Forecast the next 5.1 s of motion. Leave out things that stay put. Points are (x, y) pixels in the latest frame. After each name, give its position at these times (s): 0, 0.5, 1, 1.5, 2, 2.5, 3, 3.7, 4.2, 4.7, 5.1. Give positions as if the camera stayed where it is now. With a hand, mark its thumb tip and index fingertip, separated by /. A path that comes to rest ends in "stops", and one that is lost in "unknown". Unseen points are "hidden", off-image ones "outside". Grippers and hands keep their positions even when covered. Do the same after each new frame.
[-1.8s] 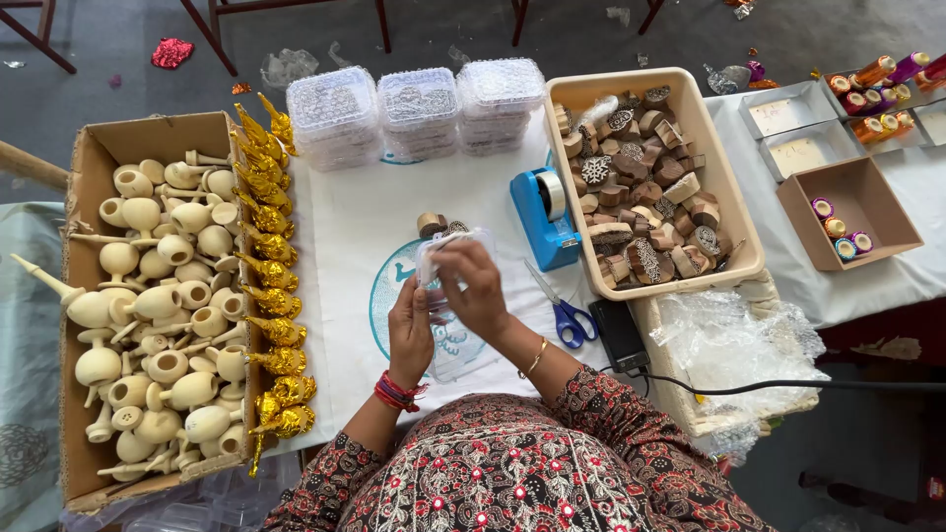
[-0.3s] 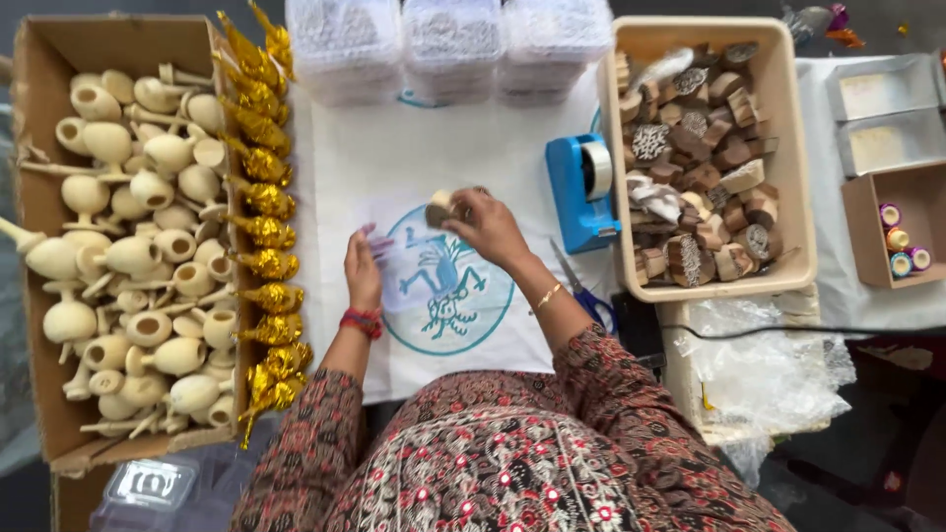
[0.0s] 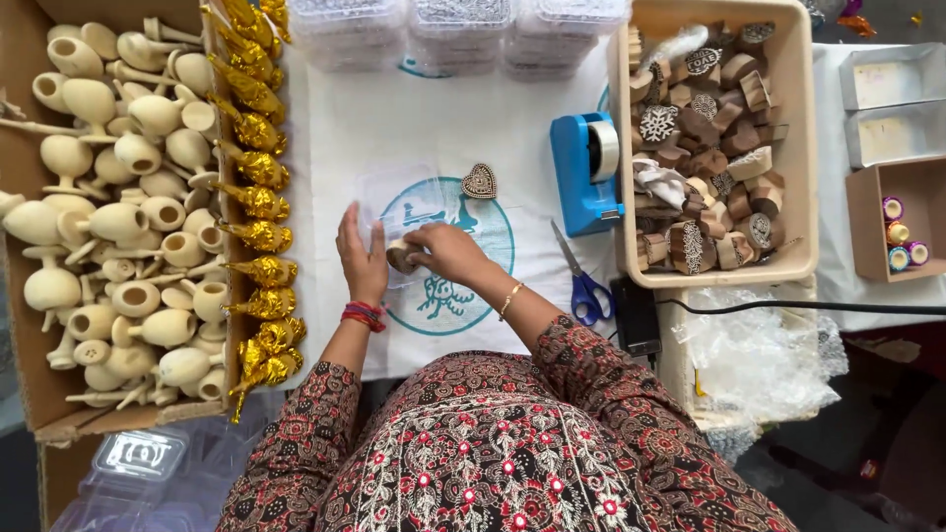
clear plastic hinged box: (414, 254) (420, 250) (420, 250) (420, 250) (420, 250) (420, 250) (409, 238) (414, 228) (435, 229) (455, 216) (451, 214)
rounded carved wooden stamp: (401, 256) (408, 248) (408, 248) (408, 248) (408, 248) (408, 248) (405, 239) (402, 228) (421, 231) (428, 220) (434, 212)
heart-shaped carved wooden stamp: (477, 182) (485, 187) (468, 224) (442, 247) (423, 248) (423, 248) (423, 248) (428, 228) (451, 227) (464, 218) (468, 214)
left hand: (378, 222)/(355, 204) (423, 284)/(412, 247) (425, 287)/(412, 249) (428, 285)/(412, 246) (426, 287)/(413, 244) (393, 186)/(352, 151) (414, 220)/(399, 201) (405, 268)/(405, 249) (426, 264)/(406, 211) (449, 246)/(443, 192) (529, 262)/(532, 214)
right hand: (411, 260)/(407, 241) (476, 200)/(483, 164) (478, 227)/(448, 224) (450, 249)/(430, 243) (458, 284)/(449, 251) (597, 443)/(572, 389) (674, 338)/(660, 304) (812, 352)/(779, 301) (940, 483)/(915, 426) (713, 304)/(734, 303) (766, 319)/(772, 312)

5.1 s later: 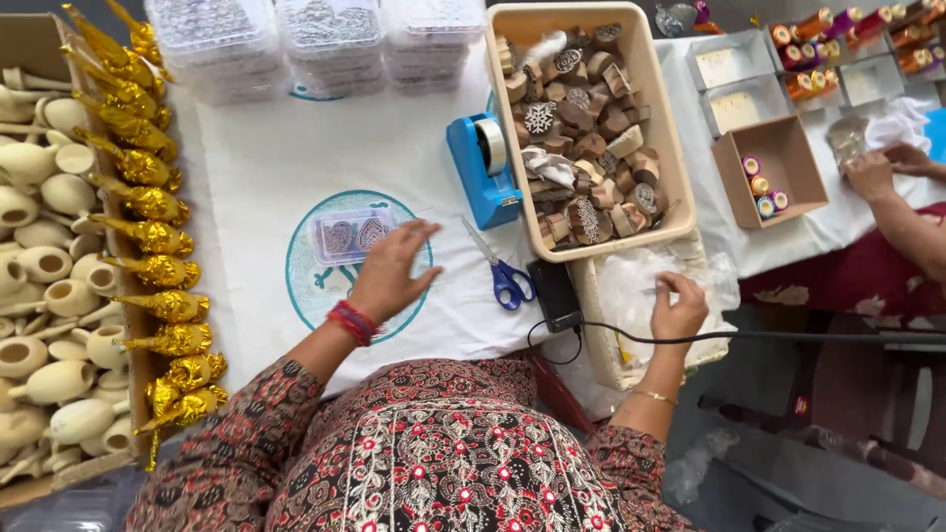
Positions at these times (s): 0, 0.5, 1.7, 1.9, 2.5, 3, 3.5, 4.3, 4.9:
clear plastic hinged box: (353, 235) (353, 235) (353, 235) (353, 235) (353, 235) (353, 235) (390, 275) (358, 263) (370, 246)
rounded carved wooden stamp: (337, 236) (337, 236) (337, 236) (337, 236) (337, 236) (337, 236) (376, 272) (362, 260) (352, 250)
heart-shaped carved wooden stamp: (372, 233) (372, 233) (372, 233) (372, 233) (372, 233) (372, 233) (411, 275) (398, 258) (388, 246)
bubble wrap sheet: (650, 293) (650, 280) (434, 218) (400, 206) (339, 159) (316, 180) (299, 172) (351, 223) (356, 236)
left hand: (437, 267)/(431, 221) (602, 267)/(615, 248) (398, 206)/(380, 211) (392, 218)/(366, 193) (242, 197)/(236, 209) (290, 298)/(278, 266) (354, 241)/(338, 207) (348, 285)/(333, 259) (359, 316)/(311, 256)
right hand: (657, 282)/(661, 275) (608, 264)/(621, 253) (456, 319)/(486, 277) (404, 229)/(413, 210) (442, 160)/(435, 140) (382, 268)/(373, 223) (415, 306)/(400, 264) (386, 276)/(381, 248) (389, 239)/(397, 233)

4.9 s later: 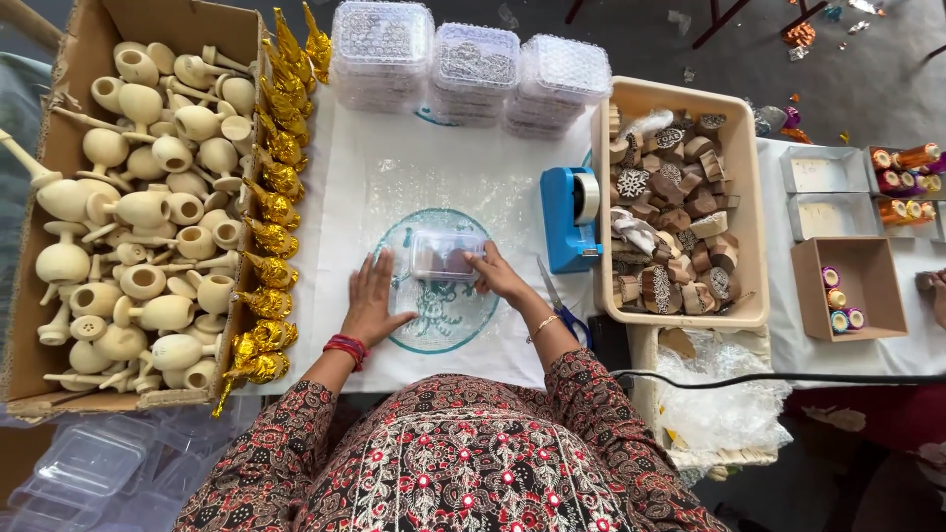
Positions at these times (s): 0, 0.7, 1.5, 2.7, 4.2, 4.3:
bubble wrap sheet: (439, 244) (444, 258) (451, 220) (470, 217) (443, 243) (446, 243)
left hand: (419, 318)/(393, 251) (401, 354)/(403, 305) (419, 227)/(415, 213) (445, 199)/(444, 200) (431, 272)/(433, 250) (429, 271)/(433, 257)
right hand: (466, 254)/(471, 250) (459, 280)/(476, 267) (494, 247)/(494, 242) (453, 273)/(441, 248) (456, 275)/(440, 256) (461, 274)/(447, 262)

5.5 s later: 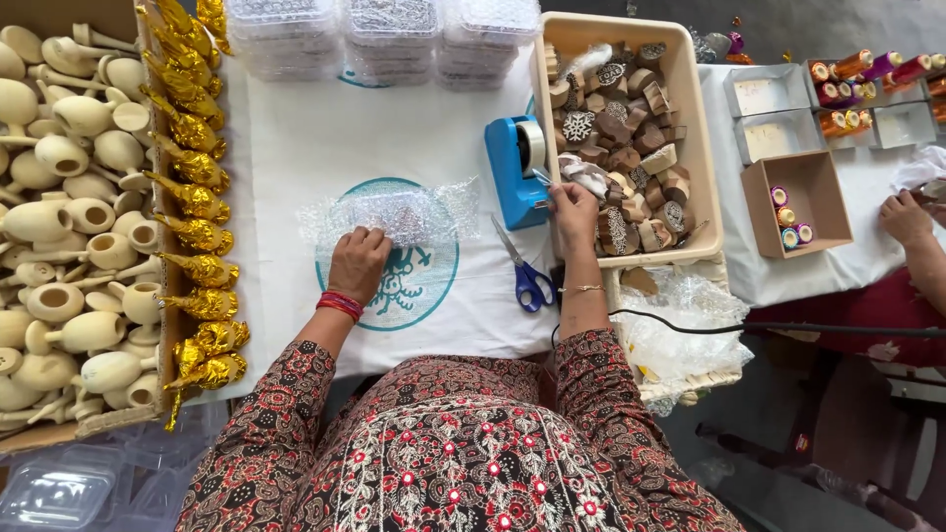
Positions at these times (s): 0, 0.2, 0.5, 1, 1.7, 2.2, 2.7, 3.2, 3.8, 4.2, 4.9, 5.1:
clear plastic hinged box: (389, 219) (388, 219) (389, 218) (388, 220) (394, 217) (392, 217) (401, 221) (426, 222) stops
bubble wrap sheet: (390, 216) (390, 216) (390, 215) (392, 219) (399, 216) (397, 217) (414, 220) (438, 198) (424, 218) (434, 210) (423, 214) (426, 214)
strip of clear tape: (542, 177) (543, 187) (539, 206) (502, 229) (409, 242) (404, 241) hidden hidden hidden hidden hidden hidden
left hand: (378, 251)/(383, 246) (378, 250)/(383, 246) (377, 249)/(384, 245) (385, 254)/(388, 245) (384, 263)/(392, 240) (386, 262)/(397, 237) (412, 245)/(409, 175) (438, 263)/(392, 201) (416, 227)/(405, 210) (397, 218)/(401, 196) (410, 216)/(406, 202) (414, 215)/(415, 196)
right hand: (551, 185)/(549, 190) (550, 190)/(550, 192) (543, 206)/(545, 211) (512, 237)/(512, 228) (408, 242)/(429, 232) (411, 244)/(434, 243) (435, 277)/(434, 278) (420, 241)/(427, 225) (431, 247)/(441, 219) (445, 212)/(445, 207) (457, 213)/(439, 203) (451, 212)/(440, 199)

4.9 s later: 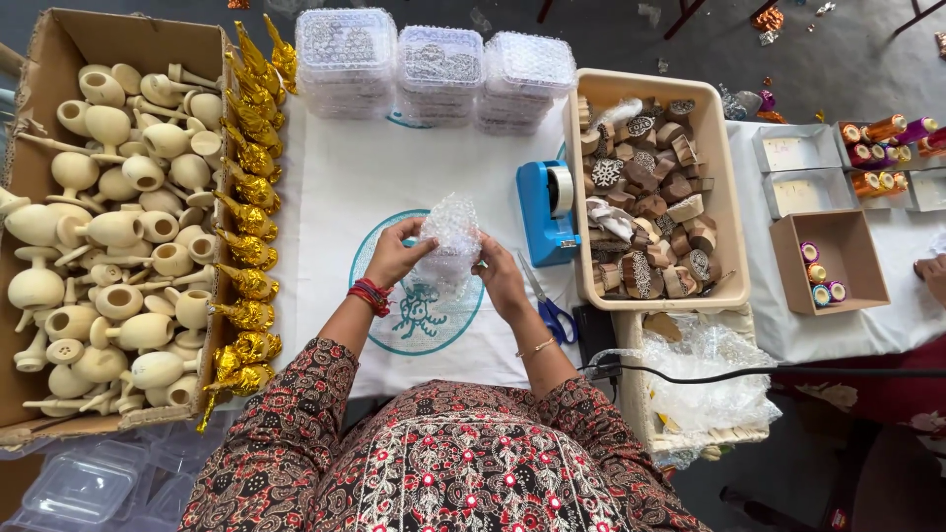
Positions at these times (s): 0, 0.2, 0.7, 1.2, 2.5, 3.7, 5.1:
clear plastic hinged box: (449, 251) (453, 250) (453, 261) (456, 255) (440, 249) (440, 247) (430, 234)
bubble wrap sheet: (451, 239) (453, 239) (453, 258) (456, 252) (440, 252) (442, 250) (430, 238)
strip of clear tape: hidden hidden hidden hidden (568, 229) (557, 229) (444, 243)
left hand: (438, 240)/(436, 227) (442, 240)/(444, 222) (437, 256)/(447, 238) (441, 273)/(448, 264) (442, 261)/(432, 239) (441, 262)/(432, 239) (433, 248)/(420, 225)
right hand: (483, 240)/(466, 230) (478, 239)/(468, 227) (472, 258)/(465, 244) (477, 254)/(475, 251) (564, 224)/(562, 226) (565, 244)/(566, 248) (445, 244)/(445, 247)

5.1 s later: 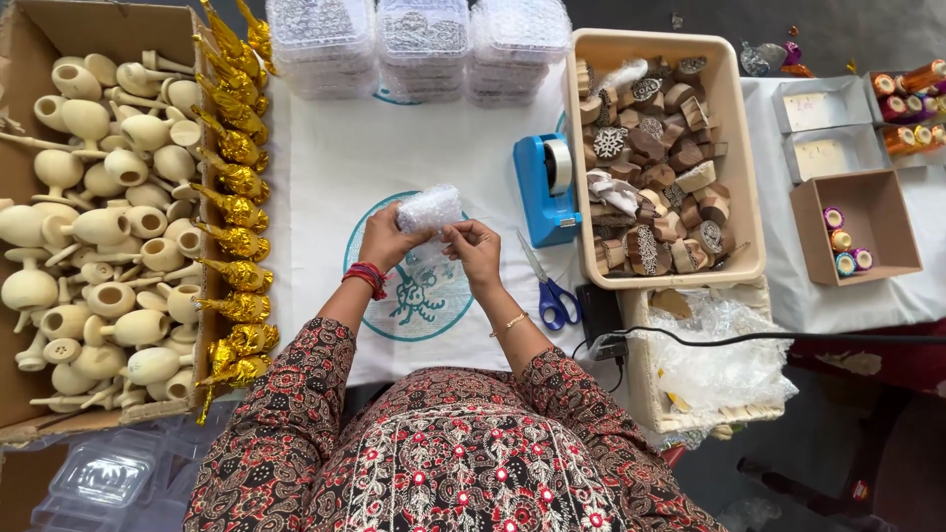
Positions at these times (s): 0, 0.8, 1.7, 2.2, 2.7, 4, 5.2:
clear plastic hinged box: (430, 217) (432, 220) (417, 211) (460, 241) (450, 251) (455, 249) (415, 241)
bubble wrap sheet: (430, 222) (432, 223) (437, 213) (463, 230) (450, 248) (455, 241) (422, 233)
left hand: (434, 232)/(419, 209) (435, 237)/(423, 212) (408, 225)/(408, 211) (436, 290)/(389, 251) (427, 251)/(430, 224) (441, 223)/(450, 226) (408, 213)/(418, 222)
right hand: (446, 228)/(446, 231) (448, 225)/(470, 231) (463, 276)/(462, 265) (471, 251)/(476, 229) (462, 266)/(462, 232) (479, 222)/(481, 222) (554, 329)/(557, 296)

